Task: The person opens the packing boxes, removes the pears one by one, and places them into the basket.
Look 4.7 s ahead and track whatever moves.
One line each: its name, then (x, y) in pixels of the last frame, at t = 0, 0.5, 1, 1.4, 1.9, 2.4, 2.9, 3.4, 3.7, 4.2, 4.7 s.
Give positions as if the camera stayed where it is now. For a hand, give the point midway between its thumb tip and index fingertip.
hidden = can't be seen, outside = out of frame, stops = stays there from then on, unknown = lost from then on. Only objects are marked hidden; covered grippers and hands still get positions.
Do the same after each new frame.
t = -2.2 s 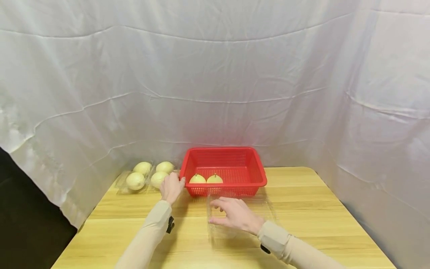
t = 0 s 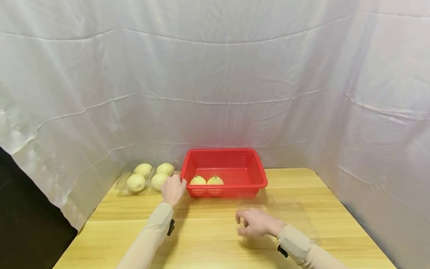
clear plastic clamshell box: (277, 219) (295, 210) (304, 200) (299, 191) (294, 182) stops
left hand: (183, 183) (183, 182) (183, 182) (183, 182) (183, 182) (183, 183) (184, 182) (184, 179) (183, 179) (177, 185) (172, 180)
right hand: (239, 228) (267, 228) (279, 215) (276, 200) (271, 186) (271, 184) (272, 180) (273, 177) (270, 177) (260, 181) (257, 186)

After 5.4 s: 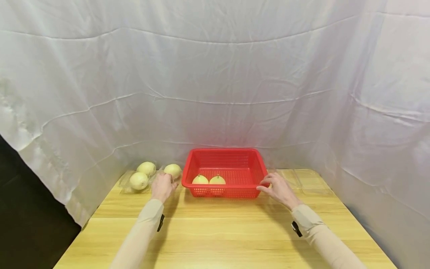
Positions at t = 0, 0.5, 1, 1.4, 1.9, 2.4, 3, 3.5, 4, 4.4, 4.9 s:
clear plastic clamshell box: (169, 179) (169, 183) (167, 186) (166, 189) (164, 192) (167, 196) (169, 203) (171, 215) (176, 217) (188, 216) (201, 216)
yellow pear: hidden hidden (163, 194) (164, 195) (164, 199) (167, 202) (170, 209) (169, 223) (173, 226) (185, 224) (198, 222)
yellow pear: (173, 171) (173, 177) (171, 179) (168, 181) (163, 186) (162, 188) (166, 194) (171, 204) (178, 207) (189, 205) (202, 205)
left hand: (176, 184) (175, 188) (169, 181) (163, 183) (160, 187) (157, 184) (162, 190) (167, 200) (173, 200) (181, 203) (195, 206)

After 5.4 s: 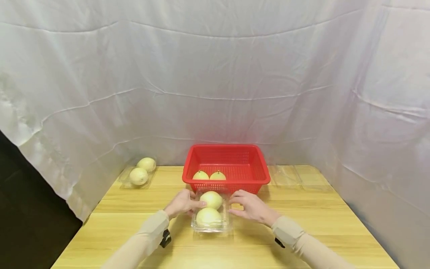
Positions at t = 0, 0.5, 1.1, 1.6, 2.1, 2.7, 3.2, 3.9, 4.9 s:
left hand: (204, 204) (201, 200) (196, 209) (195, 222) (197, 227) (197, 227) (196, 212) (202, 194) (201, 193)
right hand: (230, 209) (211, 222) (201, 220) (199, 221) (199, 219) (199, 217) (198, 216) (198, 219) (196, 221)

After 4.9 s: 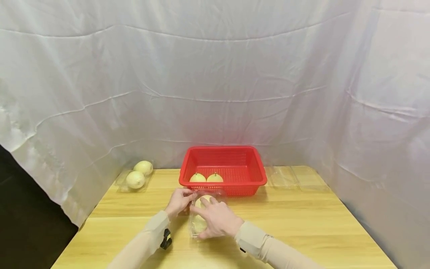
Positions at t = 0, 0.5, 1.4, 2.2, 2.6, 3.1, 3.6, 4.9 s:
clear plastic clamshell box: (208, 214) (206, 217) (219, 217) (227, 216) (232, 216) (234, 216) stops
yellow pear: (202, 223) (202, 226) (203, 228) (206, 226) (208, 225) (212, 222) (214, 221) (217, 222)
yellow pear: (206, 204) (204, 207) (204, 208) (206, 206) (209, 205) (213, 204) (215, 202) (217, 205)
left hand: (198, 196) (195, 201) (195, 200) (196, 200) (199, 202) (202, 200) (204, 199) (221, 218)
right hand: (193, 224) (195, 219) (248, 200) (263, 208) (267, 211) (268, 211) (270, 211) (252, 184)

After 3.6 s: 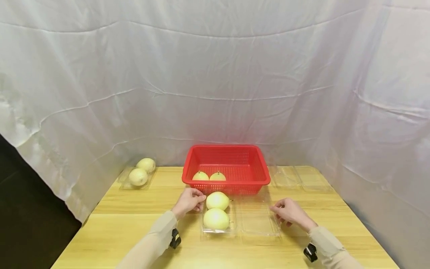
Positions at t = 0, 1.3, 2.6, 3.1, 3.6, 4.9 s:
yellow pear: (216, 220) (219, 221) (218, 206) (218, 191) (220, 180) (235, 169)
left hand: (206, 197) (223, 217) (227, 205) (224, 182) (223, 174) (244, 168)
right hand: (273, 211) (255, 183) stops

